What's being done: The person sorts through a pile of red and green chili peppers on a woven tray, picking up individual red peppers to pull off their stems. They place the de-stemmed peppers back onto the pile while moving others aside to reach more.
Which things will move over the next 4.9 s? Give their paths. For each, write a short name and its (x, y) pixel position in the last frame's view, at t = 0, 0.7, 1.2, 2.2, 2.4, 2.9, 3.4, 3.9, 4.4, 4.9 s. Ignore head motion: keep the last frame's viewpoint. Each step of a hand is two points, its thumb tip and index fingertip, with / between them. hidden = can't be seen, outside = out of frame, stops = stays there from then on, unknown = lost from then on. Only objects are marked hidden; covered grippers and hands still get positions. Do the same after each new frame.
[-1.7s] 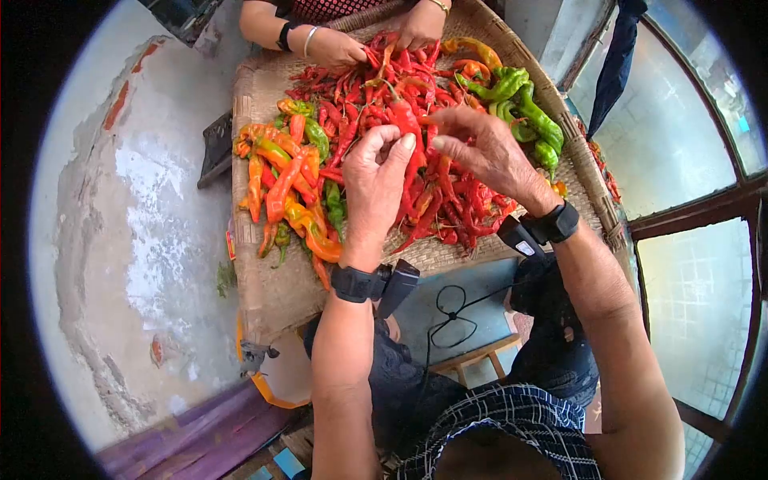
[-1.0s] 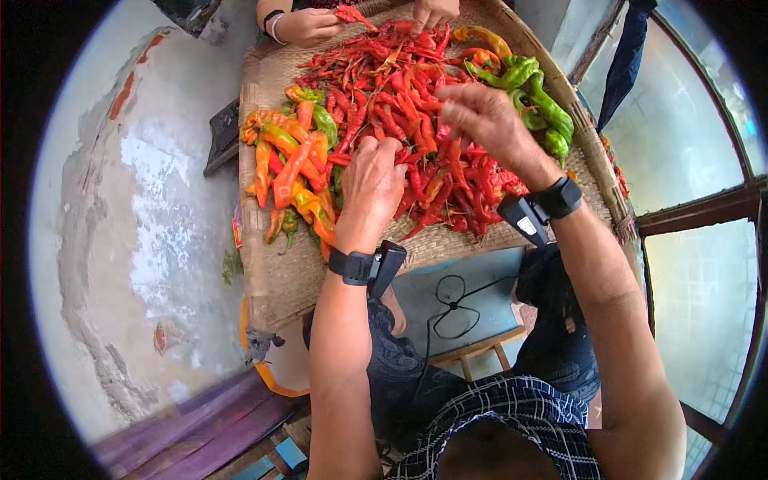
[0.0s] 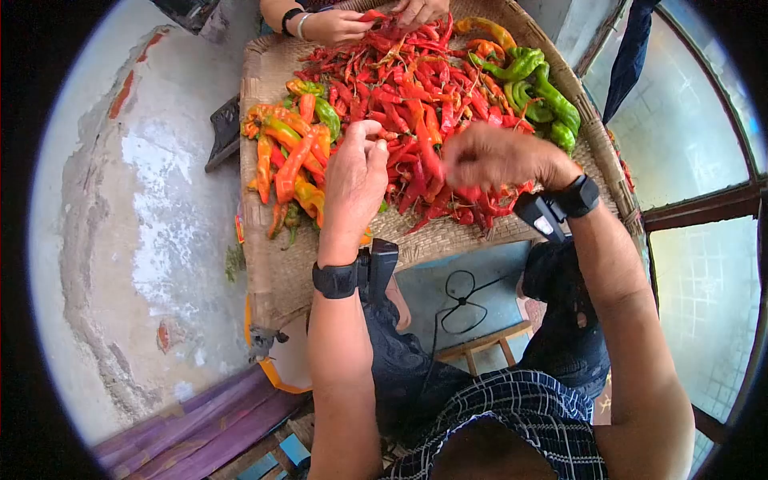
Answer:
red chili pepper: hidden (425, 125) (450, 82) hidden hidden hidden hidden hidden hidden hidden
long smooth red chili pepper: hidden hidden hidden hidden hidden hidden hidden hidden (365, 124) (406, 128)
orange-red chili pepper: hidden hidden hidden hidden hidden hidden hidden hidden (385, 147) (420, 157)
thin red chili pepper: hidden hidden hidden hidden hidden hidden hidden hidden (451, 117) (429, 72)
left hand: (386, 145)/(383, 133) (436, 139)/(420, 148) (389, 120)/(394, 129) (374, 158)/(369, 138) (397, 164)/(389, 145) (419, 139)/(419, 126) (411, 133)/(413, 115) (422, 166)/(411, 142) (360, 121)/(360, 116) (394, 124)/(395, 111)
right hand: (453, 183)/(457, 188) (438, 164)/(438, 153) (468, 90)/(469, 62) (454, 112)/(448, 93) (455, 127)/(449, 116) (438, 155)/(433, 138) (437, 144)/(444, 151) (456, 107)/(454, 90) (469, 118)/(464, 114) (443, 96)/(445, 69)

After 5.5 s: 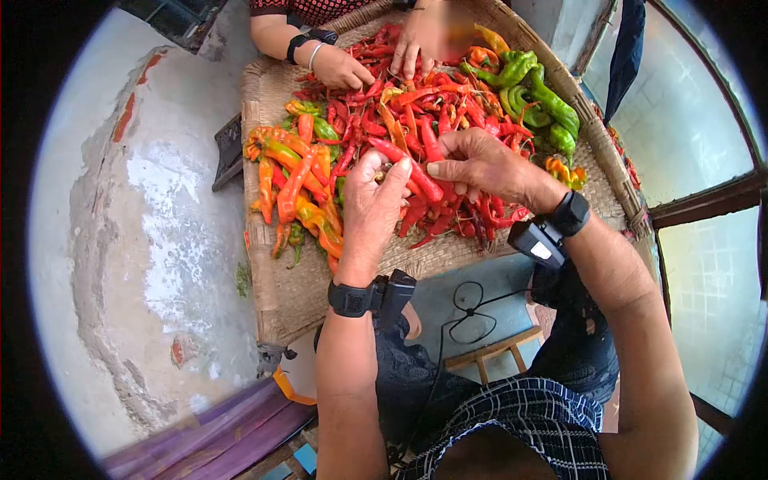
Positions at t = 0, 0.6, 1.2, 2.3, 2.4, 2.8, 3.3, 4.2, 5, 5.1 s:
long smooth red chili pepper: (407, 167) (401, 158) (430, 71) (433, 88) (433, 88) hidden hidden hidden hidden hidden
withered orange chili pepper: hidden hidden hidden (410, 163) (427, 182) hidden hidden hidden hidden hidden
long orange-red chili pepper: hidden hidden hidden hidden hidden hidden (389, 157) (424, 130) hidden hidden
left hand: (405, 155)/(404, 163) (400, 152)/(402, 155) (369, 142)/(382, 147) (392, 151)/(391, 142) (357, 148)/(347, 140) (390, 214)/(395, 172) (374, 176)/(365, 153) (420, 162)/(407, 141) (420, 165)/(414, 154) (430, 172)/(424, 161)
right hand: (429, 166)/(442, 176) (417, 176)/(426, 185) (435, 94)/(424, 89) (419, 172)/(423, 179) (439, 184)/(447, 193) (435, 110)/(426, 95) (449, 134)/(441, 127) (454, 130)/(448, 118) (446, 133)/(436, 105) (454, 147)/(422, 123)

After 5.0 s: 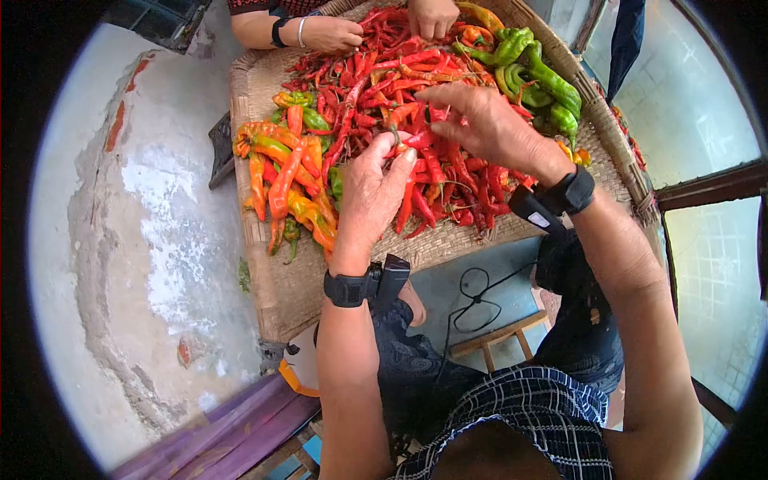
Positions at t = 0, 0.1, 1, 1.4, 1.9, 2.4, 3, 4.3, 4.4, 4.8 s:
slender orange-red chili pepper: hidden hidden outside (393, 77) (393, 77) (393, 77) hidden hidden hidden hidden
long red chili pepper: hidden hidden hidden hidden hidden (416, 140) (406, 179) (440, 172) (445, 147) (405, 69)
left hand: (410, 154)/(405, 142) (421, 161)/(415, 148) (408, 168)/(393, 147) (407, 159)/(394, 126) (408, 167)/(396, 139) (402, 161)/(393, 139) (401, 156)/(395, 146) (310, 135)/(317, 128) (297, 141)/(301, 134) (381, 161)/(362, 149)
right hand: (436, 119)/(424, 89) (446, 133)/(410, 109) (459, 39)/(451, 7) (435, 145)/(418, 130) (448, 52)/(437, 42) (437, 156)/(425, 128) (426, 160)/(406, 137) (425, 160)/(440, 170) (428, 123)/(437, 136) (435, 144)/(435, 119)

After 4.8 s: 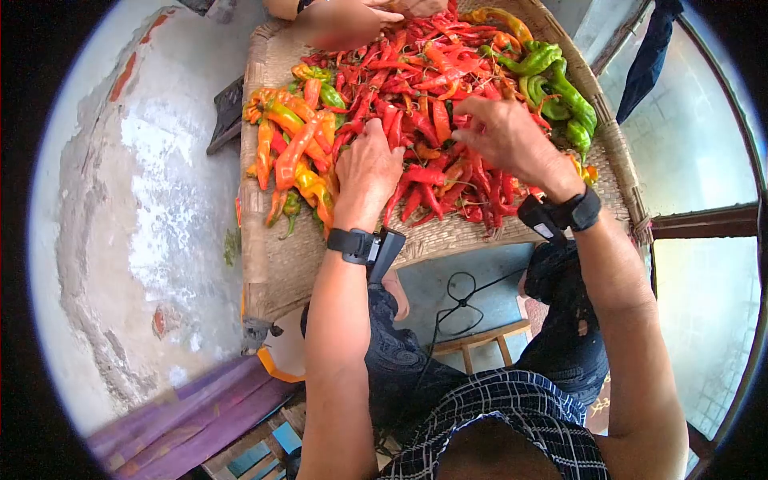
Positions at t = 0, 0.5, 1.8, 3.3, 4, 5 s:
long red chili pepper: (394, 130) (402, 119) (428, 63) hidden hidden hidden
red chili pepper: hidden hidden hidden hidden (450, 158) (469, 137)
left hand: (396, 146)/(379, 132) (420, 118)/(412, 121) (323, 114)/(327, 110) (447, 186)/(470, 150) (437, 161)/(440, 139) (416, 164)/(421, 137)
right hand: (458, 136)/(461, 113) (425, 156)/(426, 143) (458, 89)/(445, 81) (507, 70)/(512, 32) (462, 173)/(466, 149) (501, 141)/(485, 128)

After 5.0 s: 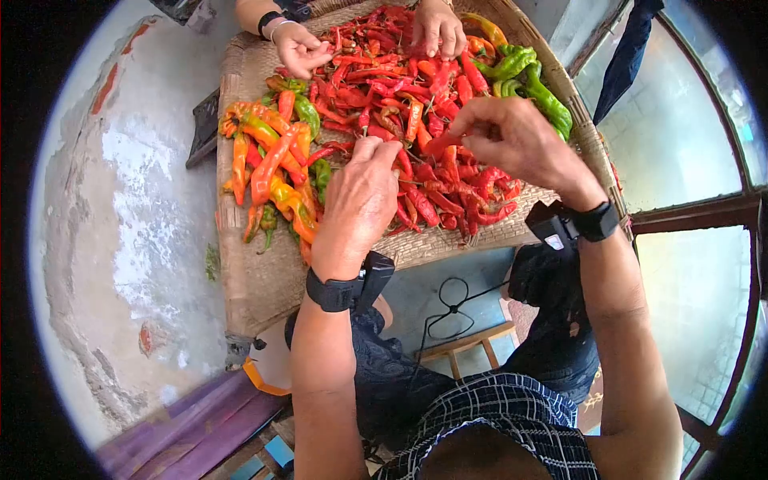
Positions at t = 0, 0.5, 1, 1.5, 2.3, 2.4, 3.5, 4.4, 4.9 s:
red chili pepper: hidden hidden hidden hidden hidden hidden (417, 156) (435, 125) hidden
left hand: (390, 173)/(393, 146) (394, 164)/(396, 148) (386, 162)/(389, 146) (420, 173)/(423, 151) (370, 153)/(368, 139) (367, 150)/(363, 134) (427, 173)/(402, 146) (339, 156)/(341, 150) (407, 143)/(402, 132)
right hand: (474, 147)/(457, 134) (434, 155)/(443, 138) (451, 154)/(449, 140) (449, 136)/(444, 110) (457, 127)/(454, 101) (436, 165)/(428, 138) (419, 145)/(425, 170) (436, 127)/(425, 118) (423, 154)/(420, 131)

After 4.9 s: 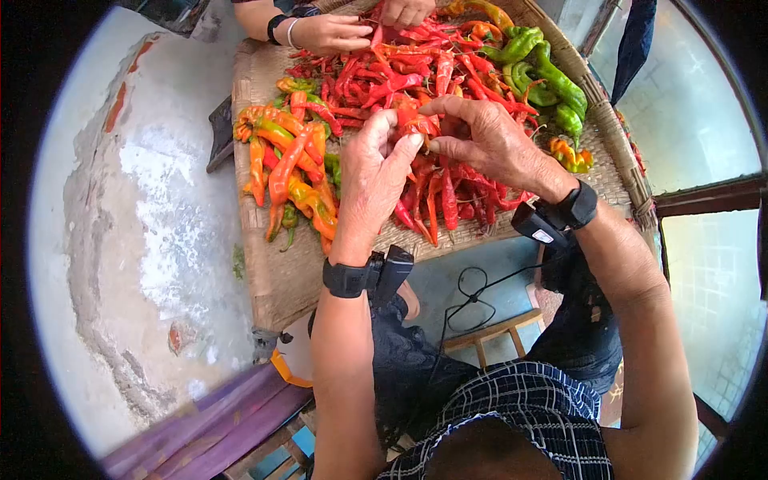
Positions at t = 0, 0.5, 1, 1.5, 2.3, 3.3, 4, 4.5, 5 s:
withered yellow-orange chili pepper: hidden hidden hidden hidden (422, 154) (432, 148) (473, 62) stops
left hand: (415, 135)/(411, 124) (396, 130)/(386, 109) (418, 131)/(410, 140) (405, 158)/(409, 131) (400, 161)/(404, 144) (410, 159)/(413, 146) (394, 145)/(393, 129) (411, 203)/(390, 159) (373, 157)/(369, 142)
right hand: (433, 145)/(428, 122) (491, 93)/(478, 91) (430, 147)/(425, 119) (469, 57)/(458, 41) (437, 148)/(441, 134) (460, 145)/(463, 139) (439, 160)/(442, 149) (455, 188)/(438, 176) (450, 154)/(452, 148)

